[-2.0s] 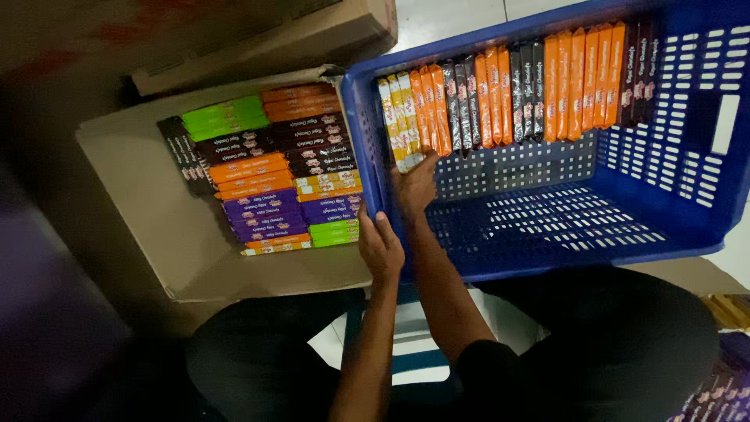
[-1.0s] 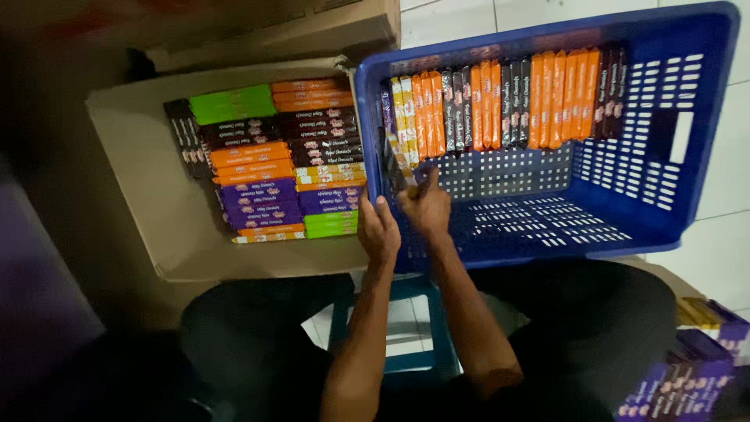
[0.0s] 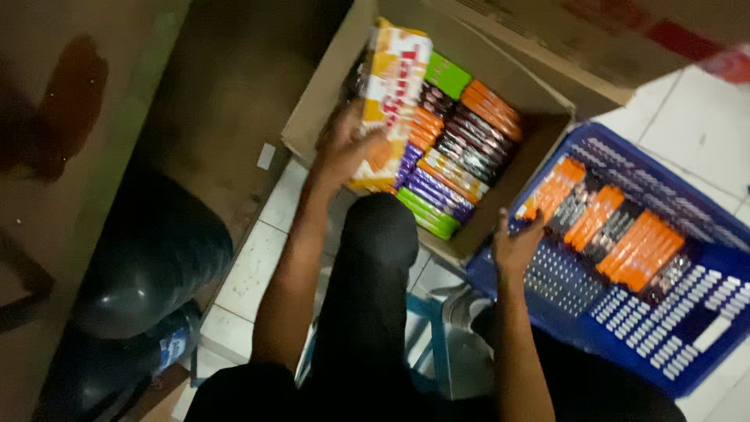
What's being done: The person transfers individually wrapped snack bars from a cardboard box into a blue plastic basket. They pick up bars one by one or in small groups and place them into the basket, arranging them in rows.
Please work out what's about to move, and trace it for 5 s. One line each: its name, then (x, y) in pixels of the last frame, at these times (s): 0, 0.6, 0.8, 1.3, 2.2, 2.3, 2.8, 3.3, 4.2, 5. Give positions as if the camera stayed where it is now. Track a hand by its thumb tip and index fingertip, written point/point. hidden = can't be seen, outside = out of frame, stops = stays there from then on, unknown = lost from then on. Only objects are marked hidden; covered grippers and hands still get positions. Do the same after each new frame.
yellow and white Tango wafer pack: (390, 108) (346, 99) (342, 105) (344, 110) (341, 104) (342, 104) (353, 108) (349, 117) (356, 118) (356, 120)
left hand: (384, 130)/(379, 109) (340, 129)/(329, 118) (333, 126)/(327, 120) (332, 118)/(327, 125) (331, 126)/(327, 108) (324, 121)/(325, 110) (342, 117)/(339, 115) (338, 140)/(333, 115) (355, 109)/(343, 118) (355, 112)/(358, 113)
right hand: (504, 211)/(538, 211) (492, 225)/(520, 223) (492, 225)/(524, 217) (490, 228)/(520, 222) (492, 226)/(516, 222) (491, 223)/(515, 223) (491, 221)/(512, 221) (491, 223)/(511, 221) (498, 230)/(533, 232) (496, 230)/(527, 225)

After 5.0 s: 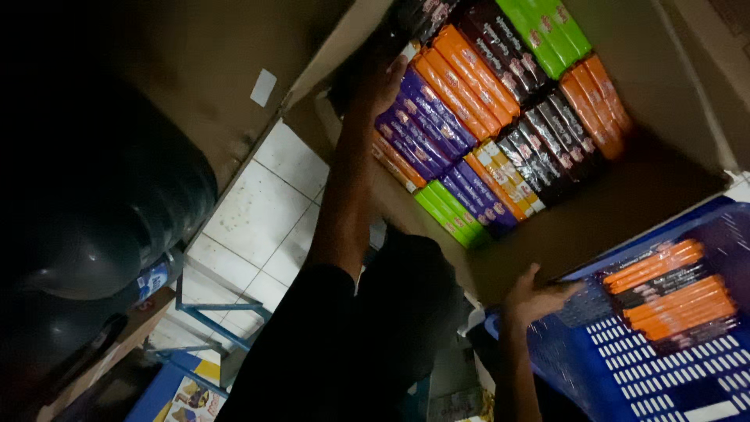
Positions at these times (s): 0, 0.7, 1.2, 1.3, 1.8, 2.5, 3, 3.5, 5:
yellow and white Tango wafer pack: (398, 66) (382, 73) stops
yellow and white Tango wafer pack: hidden hidden (606, 214) (606, 214) (601, 197) (669, 341) (614, 387) (427, 153) (359, 53)
left hand: (401, 56)/(403, 51) (602, 359)/(602, 303) (546, 276)/(530, 258) (548, 274)/(536, 259) (564, 282)/(555, 263) (557, 278)/(539, 252) (583, 364)/(582, 302) (422, 161)/(415, 106) (385, 65)/(366, 33)
right hand: (540, 265)/(581, 273) (535, 249)/(570, 257) (560, 278)/(564, 279) (555, 257)/(558, 260) (540, 213)/(562, 217) (630, 365)/(639, 341) (530, 406)/(583, 406) (536, 237)/(587, 250) (539, 253)/(578, 270)

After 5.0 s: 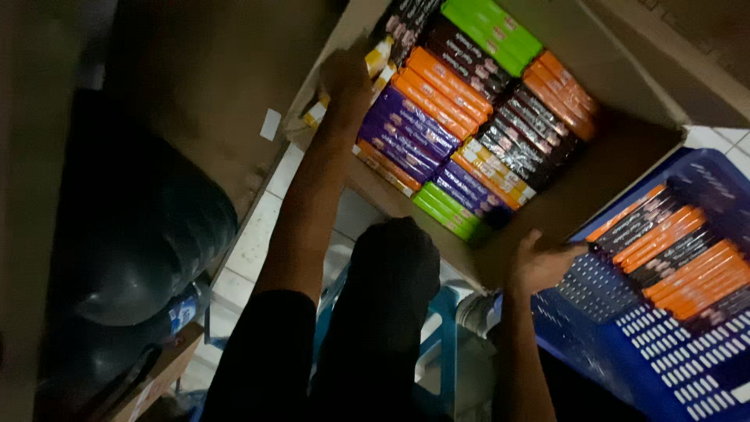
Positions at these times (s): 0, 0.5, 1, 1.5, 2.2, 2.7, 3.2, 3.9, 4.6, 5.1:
yellow and white Tango wafer pack: (352, 80) (365, 71) (365, 75) (368, 77) (366, 84) (368, 81) (377, 75) (378, 67) (354, 82) (354, 82)
left hand: (376, 88)/(356, 64) (365, 78)/(360, 77) (361, 96)/(357, 67) (383, 78)/(379, 65) (362, 62)/(378, 88) (377, 80)/(375, 66) (373, 67)/(361, 83) (384, 78)/(359, 51) (567, 284)/(550, 240) (534, 254)/(519, 235)
right hand: (540, 233)/(581, 243) (541, 228)/(589, 245) (540, 231)/(588, 247) (544, 235)/(592, 251) (541, 237)/(573, 244) (541, 240)/(589, 256) (539, 239)/(591, 251) (539, 234)/(583, 247) (533, 239)/(554, 226) (559, 245)/(568, 242)

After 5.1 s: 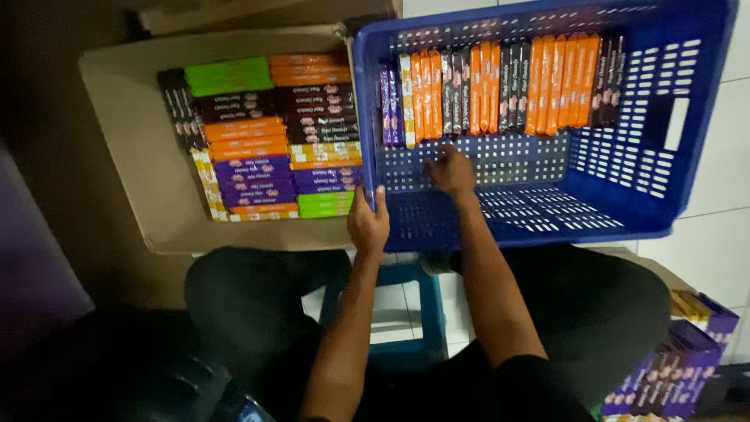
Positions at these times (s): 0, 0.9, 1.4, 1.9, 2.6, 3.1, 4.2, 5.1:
yellow and white Tango wafer pack: (407, 101) (409, 91) (412, 168) (101, 249) (159, 178) (186, 186) (186, 169) (199, 204)
left hand: (381, 188)/(367, 183) (386, 190)/(371, 183) (358, 194)/(344, 169) (139, 252)/(115, 228) (176, 186)/(161, 167) (180, 164)/(184, 163) (201, 178)/(186, 174) (240, 158)/(188, 160)
right hand: (430, 160)/(440, 151) (403, 127)/(419, 123) (423, 191)/(433, 166) (332, 159)/(366, 136) (374, 147)/(404, 129) (369, 156)/(399, 133) (373, 154)/(402, 134) (378, 151)/(402, 127)

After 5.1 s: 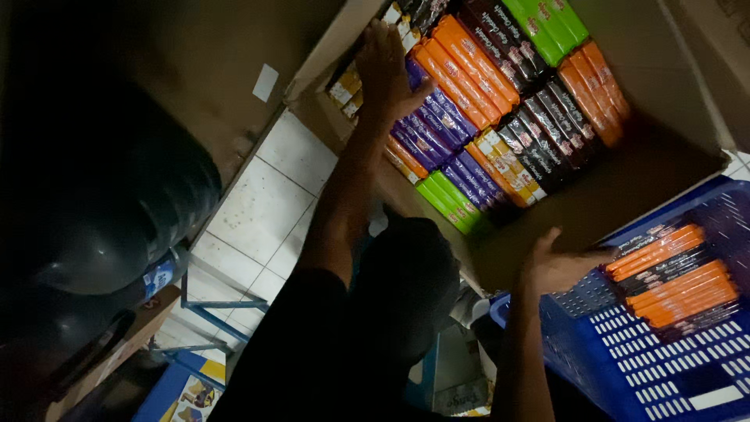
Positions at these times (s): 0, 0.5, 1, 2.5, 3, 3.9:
yellow and white Tango wafer pack: (352, 80) (352, 74) (368, 51) stops
bunch of orange wafer packs: (644, 221) (644, 221) (644, 221) (644, 221) (644, 214) (622, 351)
left hand: (433, 81)/(392, 26) (447, 80)/(403, 16) (446, 85)/(384, 36) (546, 262)/(522, 252) (542, 265)/(522, 247) (598, 354)/(577, 281)
right hand: (565, 231)/(621, 252) (556, 230)/(614, 252) (554, 224)/(617, 250) (587, 241)/(600, 241) (591, 213)/(632, 229) (545, 355)/(617, 350)

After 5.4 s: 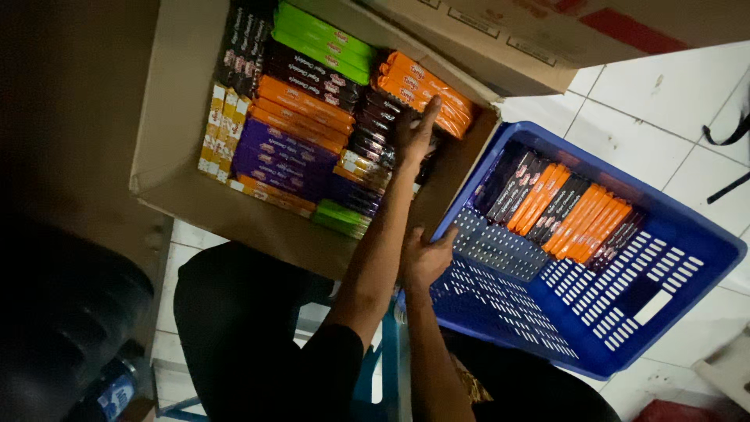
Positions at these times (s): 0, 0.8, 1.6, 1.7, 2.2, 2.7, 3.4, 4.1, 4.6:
bunch of dark brown wafer packs: (514, 188) (514, 188) (514, 188) (514, 188) (514, 188) (525, 178) (501, 237) (338, 201) (401, 129)
left hand: (441, 99)/(430, 117) (433, 104)/(415, 108) (430, 276)/(422, 241) (427, 273)/(416, 237) (419, 254)/(411, 237) (438, 260)/(426, 242) (426, 254)/(414, 236) (321, 200)/(328, 183) (392, 127)/(372, 128)
right hand: (422, 230)/(446, 227) (422, 230)/(449, 227) (409, 280)/(406, 252) (447, 281)/(436, 263) (487, 213)/(515, 201) (521, 197)/(532, 201) (501, 252)/(515, 244) (410, 214)/(438, 214) (424, 224)/(443, 229)

